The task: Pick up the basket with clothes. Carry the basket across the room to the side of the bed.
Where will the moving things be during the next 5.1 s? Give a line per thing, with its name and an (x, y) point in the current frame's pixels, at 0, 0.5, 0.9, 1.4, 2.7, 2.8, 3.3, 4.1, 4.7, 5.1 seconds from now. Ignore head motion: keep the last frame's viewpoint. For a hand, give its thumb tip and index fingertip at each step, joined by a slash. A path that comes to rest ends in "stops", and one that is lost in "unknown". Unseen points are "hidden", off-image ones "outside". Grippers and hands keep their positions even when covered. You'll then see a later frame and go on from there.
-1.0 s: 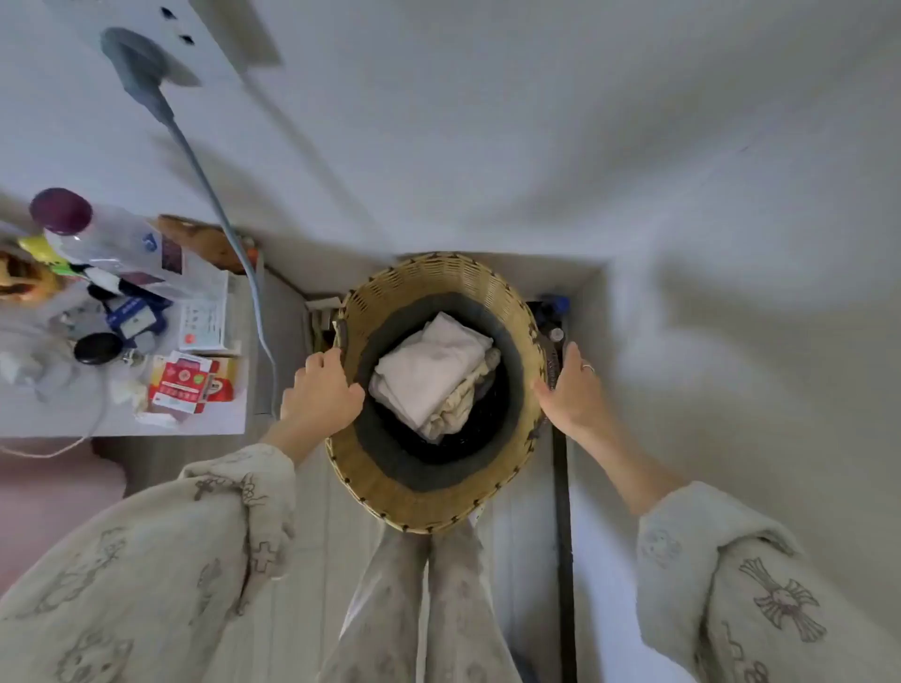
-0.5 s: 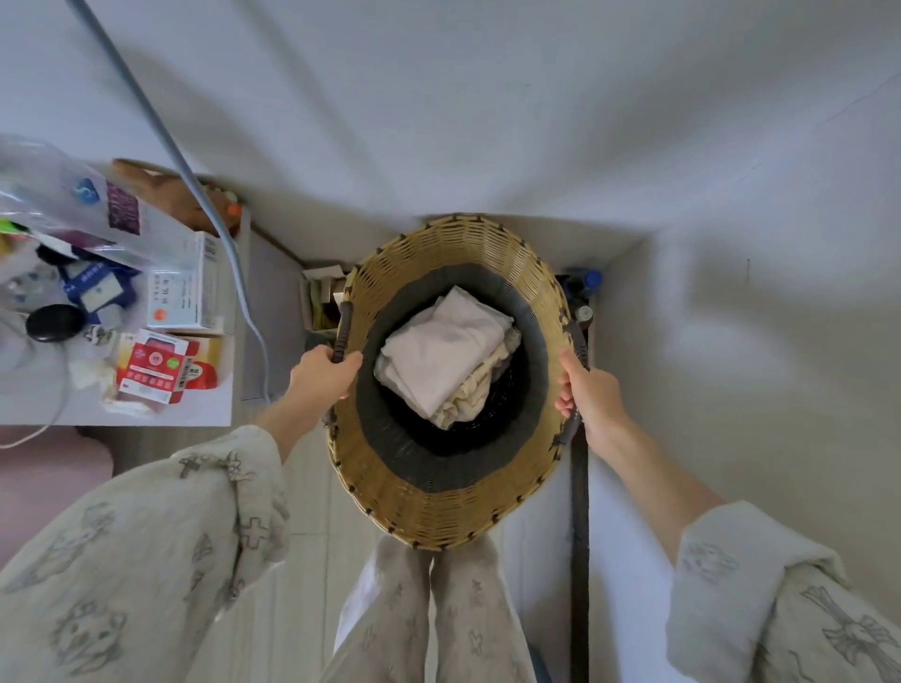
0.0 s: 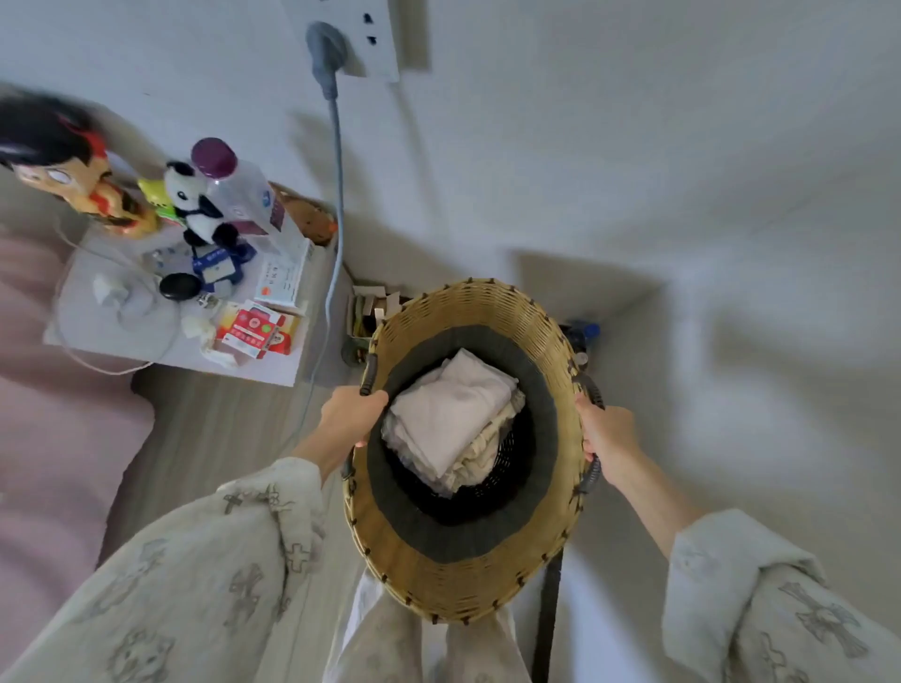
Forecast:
woven wicker basket with folded clothes: (466, 449) (390, 625) outside outside hidden hidden hidden hidden hidden hidden
left hand: (382, 398)/(378, 413) (232, 641)/(252, 647) outside outside unknown
right hand: (575, 395)/(585, 420) (445, 473)/(473, 474) (126, 674)/outside outside unknown

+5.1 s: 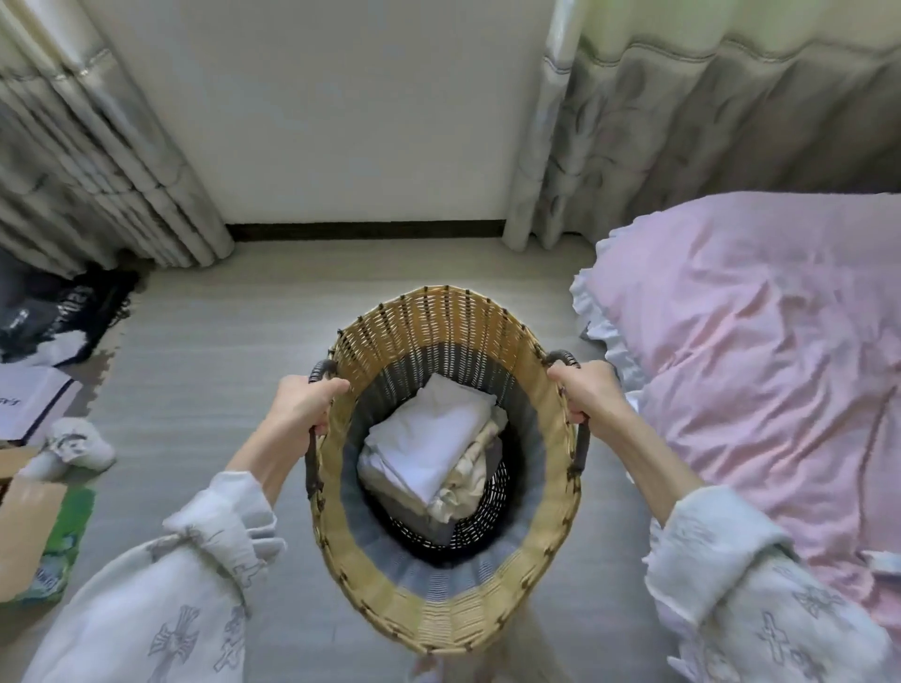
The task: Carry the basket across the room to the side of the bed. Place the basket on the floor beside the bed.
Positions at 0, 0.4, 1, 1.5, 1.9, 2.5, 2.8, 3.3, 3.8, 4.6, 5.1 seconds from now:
woven wicker basket with folded clothes: (443, 468) (486, 256) (544, 105) (635, 67) (721, 52) (866, 49) outside outside outside outside outside
left hand: (348, 389)/(325, 391) (412, 193)/(407, 185) (519, 53)/(515, 41) (637, 17)/(631, 7) (743, 6)/outside outside/(892, 13) outside outside outside outside outside
right hand: (553, 379)/(569, 385) (575, 199)/(586, 192) (633, 87)/(642, 79) (720, 70)/(726, 63) (815, 54)/(819, 46) outside outside outside outside outside outside

